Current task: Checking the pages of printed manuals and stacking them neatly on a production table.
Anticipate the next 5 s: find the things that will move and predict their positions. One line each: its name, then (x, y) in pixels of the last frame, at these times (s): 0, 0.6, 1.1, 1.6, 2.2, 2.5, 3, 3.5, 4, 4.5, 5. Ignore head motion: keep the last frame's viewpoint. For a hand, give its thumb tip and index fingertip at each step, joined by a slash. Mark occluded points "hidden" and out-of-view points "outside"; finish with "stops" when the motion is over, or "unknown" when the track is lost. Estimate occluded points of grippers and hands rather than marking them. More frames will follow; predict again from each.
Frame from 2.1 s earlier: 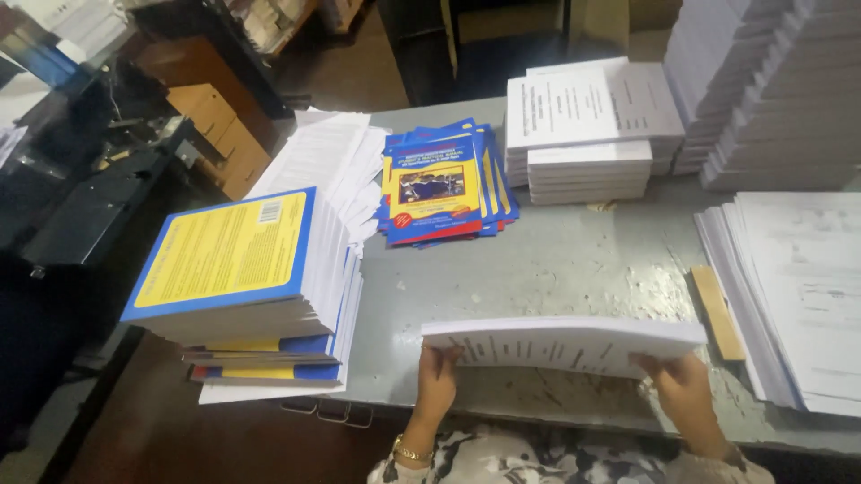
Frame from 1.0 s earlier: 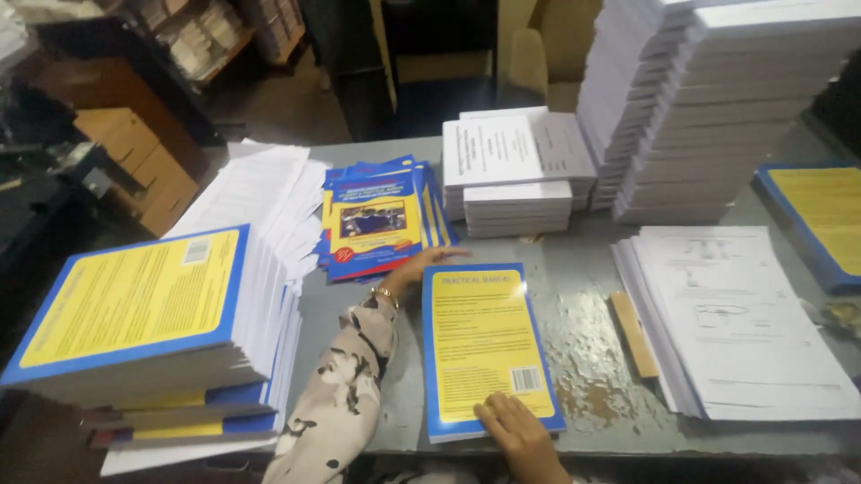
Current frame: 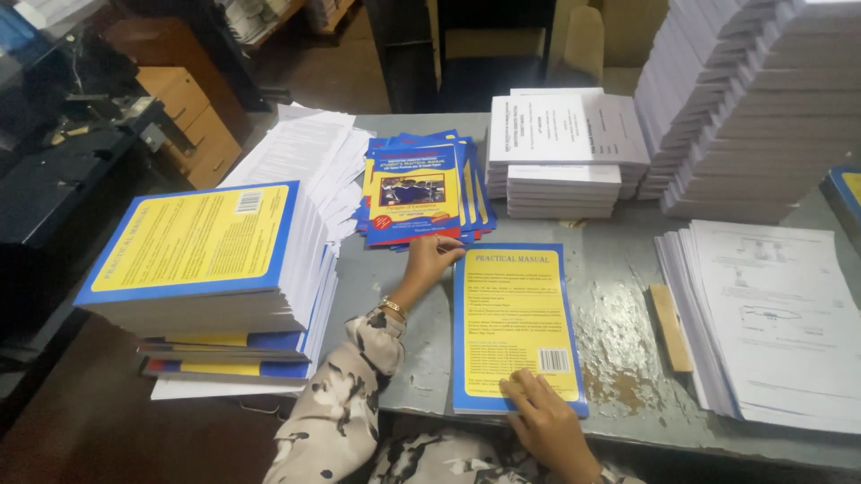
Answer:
white block of printed pages: (517, 332) (514, 340) (514, 326) (496, 321) (494, 316) (509, 328) (513, 356) (522, 381) (537, 356) (528, 357) (523, 359)
blue and yellow back cover sheet: (517, 328) (522, 329) (626, 316) (590, 150) (414, 185) stops
left hand: (466, 252)/(463, 245) (452, 291)/(475, 308) (520, 375)/(514, 335) (482, 357)/(489, 348) (423, 364)/(436, 364) (488, 279)/(485, 256) (481, 308)/(461, 288) (424, 373)/(434, 339) (445, 345)/(443, 324) (437, 345)/(430, 332) (427, 357)/(423, 340)
right hand: (507, 412)/(503, 385) (488, 429)/(508, 368) (644, 392)/(638, 409) (550, 248)/(534, 236) (450, 299)/(437, 259) (511, 438)/(498, 372) (536, 428)/(514, 411) (623, 357)/(614, 340) (615, 367)/(623, 347) (607, 362)/(607, 347) (606, 377)/(600, 361)

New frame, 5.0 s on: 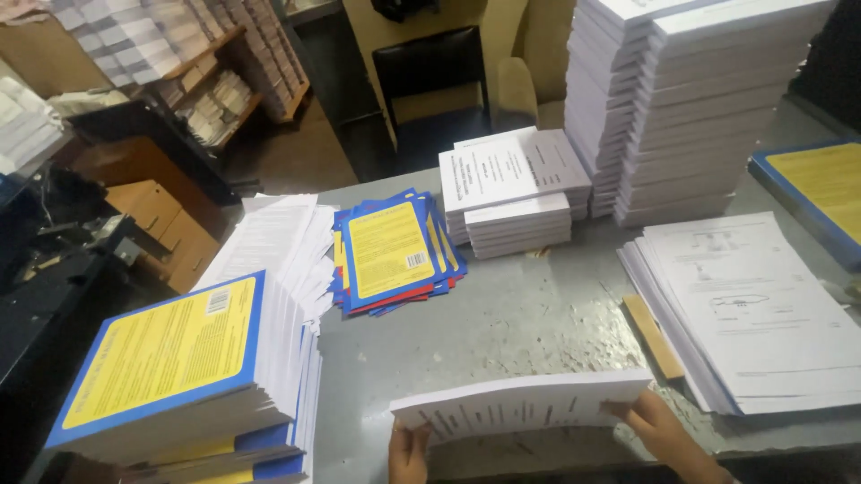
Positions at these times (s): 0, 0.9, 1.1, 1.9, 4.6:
white block of printed pages: (521, 406) (498, 288) (509, 186) (503, 165) (501, 182)
manual with blue and yellow covers: (164, 352) (164, 352) (164, 352) (164, 352) (158, 375)
left hand: (425, 424)/(419, 406) (386, 407)/(381, 393) (398, 416)/(389, 405) (415, 427)/(401, 426) (257, 406)/(226, 400)
right hand: (608, 406)/(600, 389) (549, 345)/(535, 330) (522, 243)/(524, 239) (506, 203)/(512, 214) (546, 395)/(540, 411)

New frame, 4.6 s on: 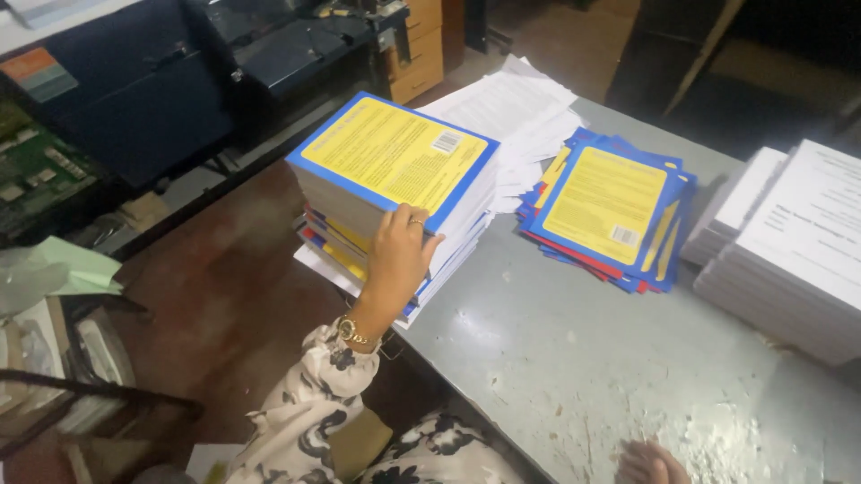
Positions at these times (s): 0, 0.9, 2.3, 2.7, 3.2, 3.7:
manual with blue and yellow covers: (393, 155) (482, 365) (646, 460) (656, 439) (636, 419) (643, 426)
left hand: (442, 238)/(426, 214) (506, 436)/(504, 426) (537, 373)/(543, 356) (558, 347)/(559, 330) (670, 352)/(673, 345) outside
right hand: (652, 445)/(628, 446) (530, 444)/(515, 410) outside outside outside outside

